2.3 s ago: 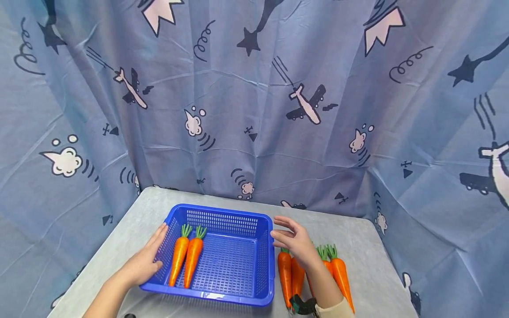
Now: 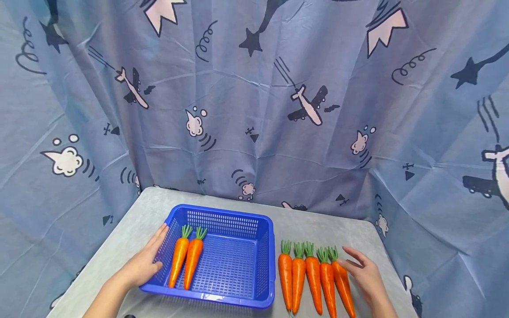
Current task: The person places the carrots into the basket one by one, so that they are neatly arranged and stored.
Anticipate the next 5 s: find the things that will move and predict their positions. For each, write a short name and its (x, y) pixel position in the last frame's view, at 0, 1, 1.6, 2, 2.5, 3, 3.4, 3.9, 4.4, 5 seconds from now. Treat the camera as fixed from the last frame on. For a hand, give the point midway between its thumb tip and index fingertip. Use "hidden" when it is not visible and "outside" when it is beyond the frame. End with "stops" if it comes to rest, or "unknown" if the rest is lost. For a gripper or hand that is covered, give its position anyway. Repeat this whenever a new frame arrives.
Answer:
orange carrot with green top: (343, 283) (339, 279) (339, 268) (329, 259) (317, 253) (304, 249) (296, 246) (285, 243) (272, 241) (252, 233)
right hand: (348, 251) (343, 265) (346, 251) (338, 243) (327, 236) (315, 231) (307, 228) (295, 227) (282, 224) (262, 219)

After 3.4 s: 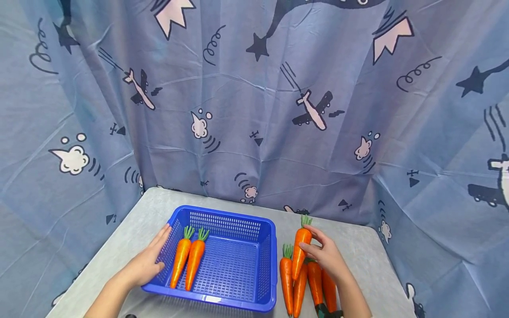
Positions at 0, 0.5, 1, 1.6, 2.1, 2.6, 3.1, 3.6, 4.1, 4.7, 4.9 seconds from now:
orange carrot with green top: (300, 249) (289, 246) (276, 243) (256, 236) (241, 233) (225, 238) (212, 250) (208, 261) stops
right hand: (310, 232) (298, 230) (286, 228) (265, 222) (251, 220) (233, 227) (220, 240) (216, 250) (216, 251) (222, 241) (227, 238)

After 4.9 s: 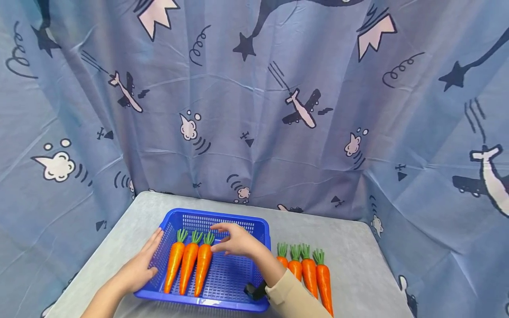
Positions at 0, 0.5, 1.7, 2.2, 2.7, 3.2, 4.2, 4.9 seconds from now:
right hand: (219, 239) (236, 234) (278, 233) (291, 238) (308, 243) (326, 252) (325, 269) (332, 261)

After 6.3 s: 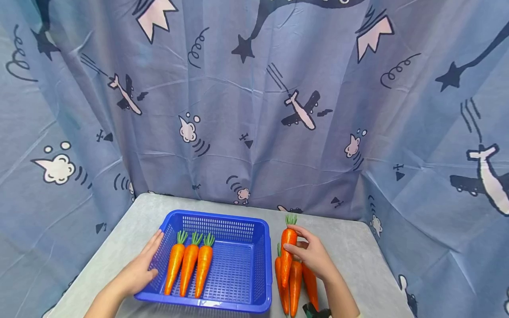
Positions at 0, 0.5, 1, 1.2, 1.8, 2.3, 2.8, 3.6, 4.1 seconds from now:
orange carrot with green top: (287, 251) (271, 243) (257, 236) (250, 237) (231, 238) (220, 249) (217, 261) (217, 267) (218, 267)
right hand: (293, 234) (277, 227) (264, 220) (256, 220) (237, 223) (224, 235) (221, 247) (224, 252) (226, 245)

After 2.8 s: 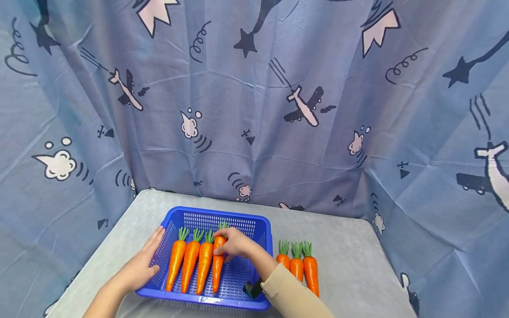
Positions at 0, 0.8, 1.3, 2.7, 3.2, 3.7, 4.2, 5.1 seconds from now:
right hand: (223, 244) (225, 249) (228, 243) (266, 226) (282, 230) (292, 241) (306, 247) (316, 263)

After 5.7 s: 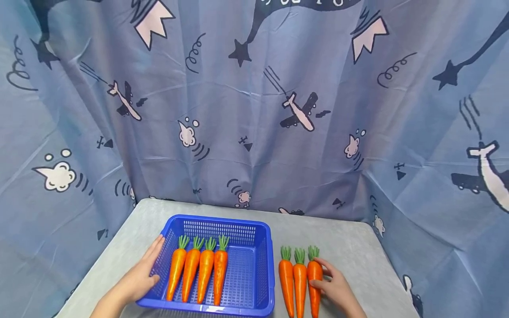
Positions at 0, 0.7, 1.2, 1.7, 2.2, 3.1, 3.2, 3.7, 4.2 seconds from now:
orange carrot with green top: (315, 282) (306, 265) (291, 252) (272, 242) (257, 234) (232, 250) (232, 252) (233, 266) (233, 272)
right hand: (320, 268) (313, 250) (300, 238) (279, 229) (265, 219) (239, 236) (238, 239) (237, 253) (238, 261)

